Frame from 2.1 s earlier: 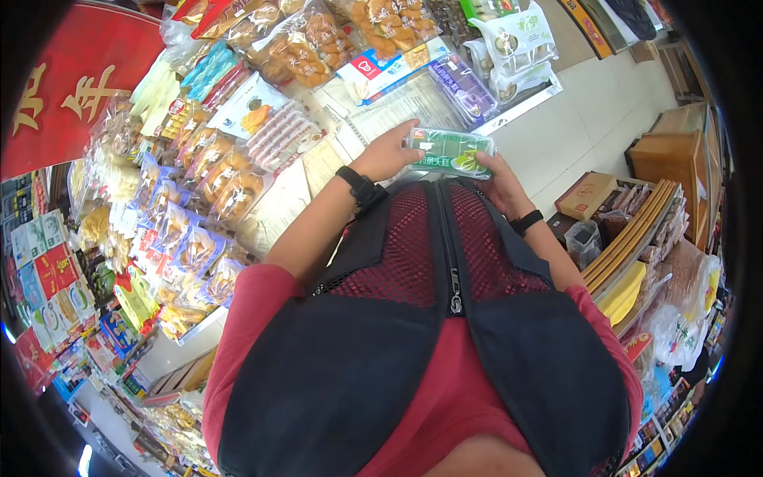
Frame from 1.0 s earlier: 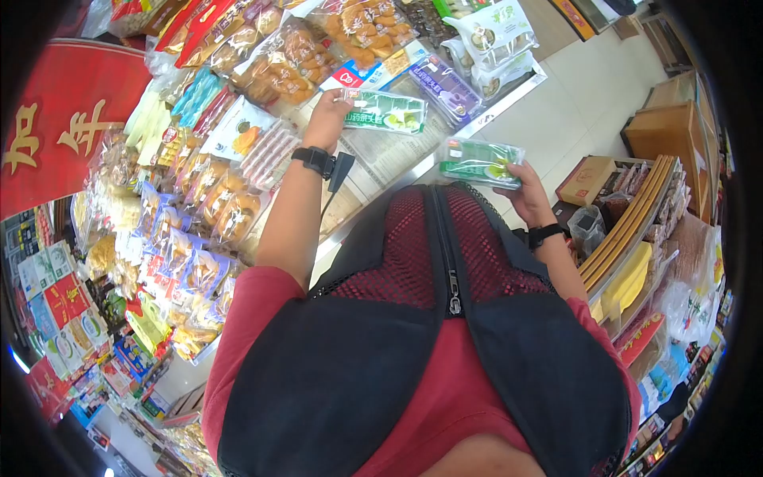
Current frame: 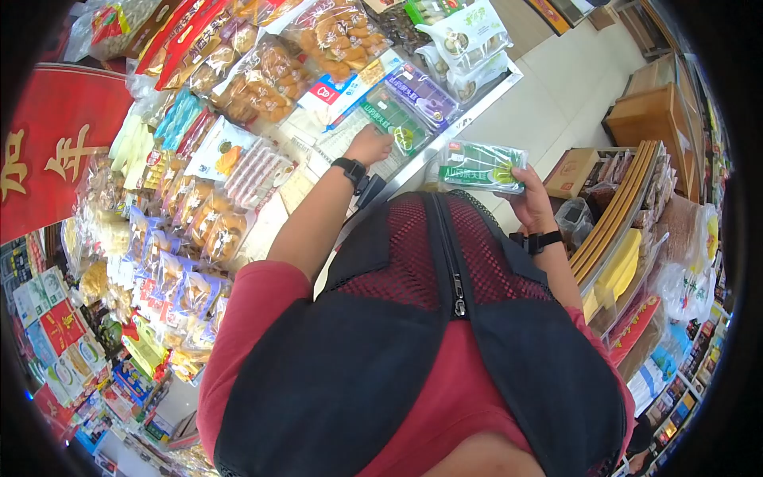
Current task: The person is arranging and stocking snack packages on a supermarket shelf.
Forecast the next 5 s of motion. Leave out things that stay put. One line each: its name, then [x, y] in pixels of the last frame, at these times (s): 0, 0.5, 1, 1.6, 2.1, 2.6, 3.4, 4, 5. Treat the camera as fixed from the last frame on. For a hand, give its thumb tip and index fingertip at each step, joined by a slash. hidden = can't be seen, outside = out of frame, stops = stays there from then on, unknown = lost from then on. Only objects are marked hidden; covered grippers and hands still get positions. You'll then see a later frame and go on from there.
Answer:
green yam cake pack: [482, 167] [462, 161] [426, 175] [428, 172] [399, 125] [380, 115] [380, 115] hidden hidden
green yam cake pack: hidden hidden hidden hidden [443, 172] [468, 178] [410, 135] [392, 122] [399, 118]
left hand: [394, 135]/[387, 131] [400, 131]/[402, 141] [394, 163]/[389, 159] [393, 151]/[386, 156] [364, 100]/[364, 94] [379, 138]/[362, 133] [377, 129]/[380, 134] [381, 127]/[371, 112] [395, 129]/[383, 125]
right hand: [515, 167]/[504, 155] [493, 161]/[482, 149] [456, 169]/[453, 162] [467, 158]/[454, 161] [476, 168]/[469, 164] [498, 172]/[491, 165] [440, 141]/[433, 131] [437, 149]/[440, 134] [432, 110]/[429, 85]

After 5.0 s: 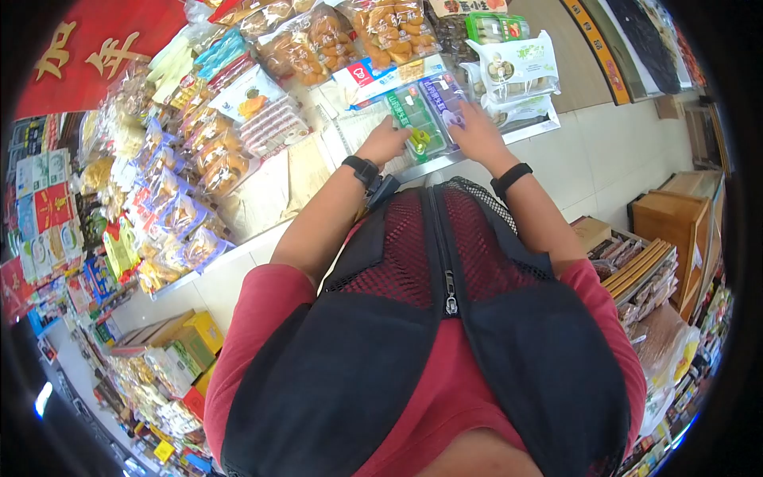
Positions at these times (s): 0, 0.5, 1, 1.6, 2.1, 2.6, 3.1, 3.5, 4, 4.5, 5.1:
maroon and white yam cake pack: [273, 128] [273, 128] [273, 128] [273, 128] [282, 119] [286, 125] [269, 124] [318, 165] [362, 188] [371, 193] [383, 197]
left hand: [411, 130]/[404, 123] [415, 129]/[404, 123] [414, 127]/[405, 124] [299, 141]/[277, 119] [279, 135]/[263, 100] [285, 139]/[276, 114] [270, 142]/[258, 103] [313, 189]/[331, 136] [358, 193]/[364, 176] [348, 160]/[367, 167] [360, 185]/[352, 147]
right hand: [454, 126]/[462, 102] [454, 134]/[457, 106] [459, 144]/[458, 111] [432, 158]/[426, 140] [372, 179]/[374, 157] [357, 195]/[364, 176] [348, 187]/[357, 163] [322, 192]/[345, 123] [368, 195]/[375, 177] [392, 212]/[394, 196] [404, 206]/[405, 195]

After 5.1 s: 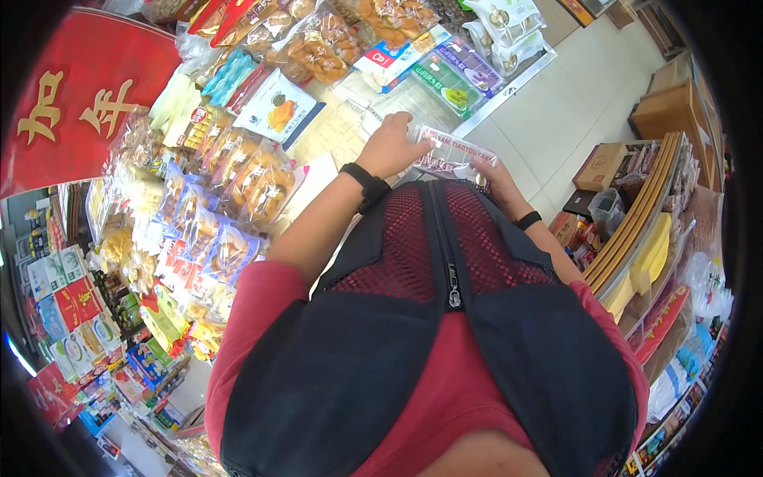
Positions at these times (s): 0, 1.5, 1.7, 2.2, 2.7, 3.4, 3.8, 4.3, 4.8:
maroon and white yam cake pack: [454, 151] [391, 94] [401, 92] [422, 109] stops
left hand: [430, 147]/[404, 118] [356, 80]/[356, 75] [363, 74]/[362, 68] [400, 90]/[398, 81] [400, 124]/[391, 108] [416, 127]/[417, 126] [416, 128]/[415, 138] [416, 139]/[413, 133] [417, 139]/[411, 138]
right hand: [474, 156]/[466, 150] [483, 163]/[477, 155] [485, 167]/[479, 159] [486, 166]/[479, 157] [486, 164]/[479, 156] [485, 161]/[478, 155] [485, 157]/[478, 155] [481, 152]/[475, 156] [483, 150]/[475, 155]

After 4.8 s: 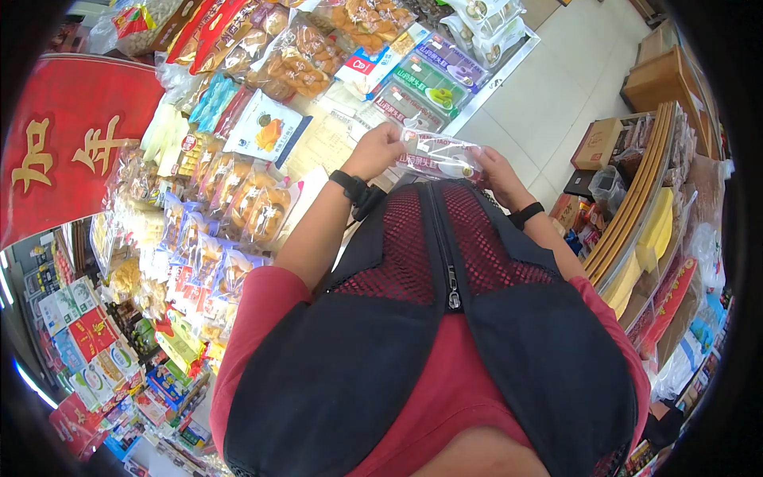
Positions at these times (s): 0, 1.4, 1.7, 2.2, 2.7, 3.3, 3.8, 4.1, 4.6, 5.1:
maroon and white yam cake pack: [440, 155] [405, 113] [407, 111] [407, 111] [407, 111] hidden hidden hidden hidden hidden
maroon and white yam cake pack: hidden [442, 157] [439, 158] [436, 157] [437, 155] [398, 115] [406, 110] [407, 108] [399, 109] [399, 109]
left hand: [406, 146]/[399, 144] [374, 110]/[367, 98] [394, 118]/[398, 124] [396, 122]/[400, 121] [413, 155]/[405, 156] [360, 103]/[363, 99] [376, 95]/[371, 89] [375, 104]/[364, 89] [396, 116]/[396, 116] [391, 114]/[393, 120]
right hand: [474, 150]/[466, 154] [472, 161]/[466, 151] [474, 162]/[465, 151] [474, 163]/[466, 151] [470, 163]/[465, 151] [473, 165]/[465, 150] [476, 169]/[467, 153] [477, 169]/[467, 153] [479, 169]/[469, 154] [480, 162]/[472, 146]

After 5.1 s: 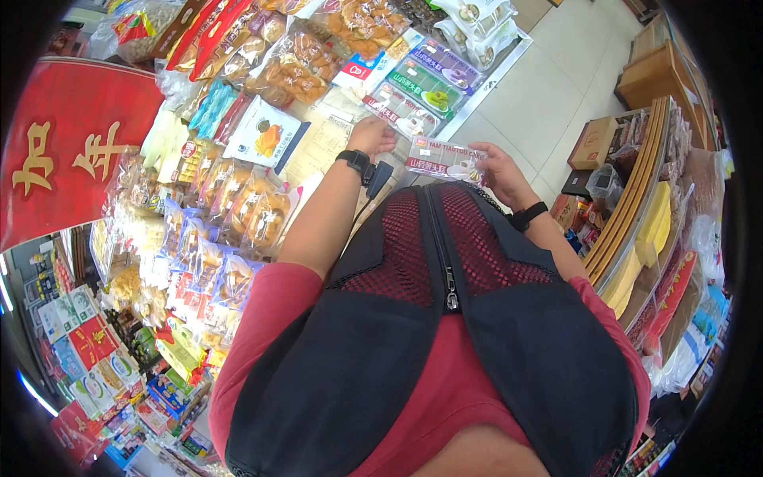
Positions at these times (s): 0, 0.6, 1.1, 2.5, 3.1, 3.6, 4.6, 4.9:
maroon and white yam cake pack: [446, 160] [421, 130] [403, 113] [405, 112] [403, 114] stops
left hand: [388, 119]/[390, 124] [386, 118]/[391, 128] [371, 102]/[364, 93] [401, 120]/[398, 130] [400, 115]/[399, 126] [400, 115]/[400, 126] [421, 121]/[387, 130] [423, 123]/[380, 129]
right hand: [477, 162]/[468, 147] [455, 134]/[447, 118] [439, 137]/[438, 116] [471, 147]/[471, 131] [512, 180]/[511, 175] [521, 154]/[519, 150] [521, 147]/[519, 148] [515, 142]/[510, 138]

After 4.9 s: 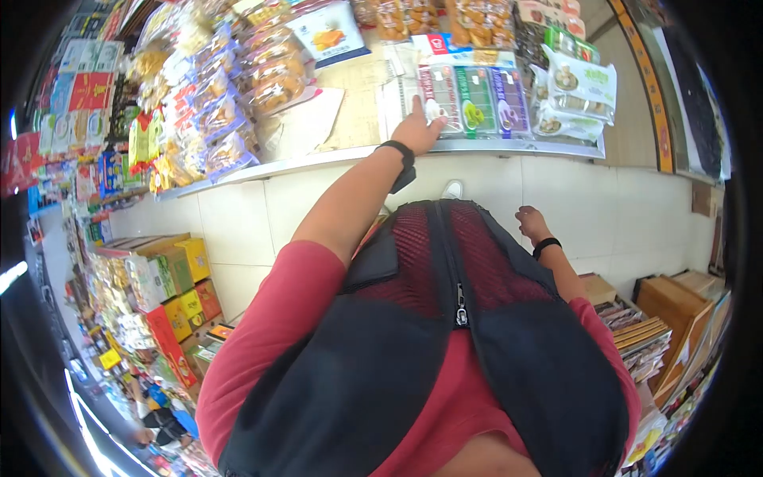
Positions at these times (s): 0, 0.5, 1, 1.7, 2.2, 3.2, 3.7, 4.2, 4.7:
left hand: [450, 121]/[418, 98] [347, 154]/[336, 147] [314, 165]/[306, 155] [315, 165]/[304, 156] [318, 165]/[307, 156] [309, 140]/[293, 127] [305, 137]/[289, 122] [307, 142]/[293, 124] [304, 144]/[292, 125]
right hand: [516, 215]/[516, 210] [466, 214]/[470, 206] [390, 172]/[392, 157] [376, 137]/[385, 134] [375, 133]/[388, 140] [378, 136]/[389, 142] stops

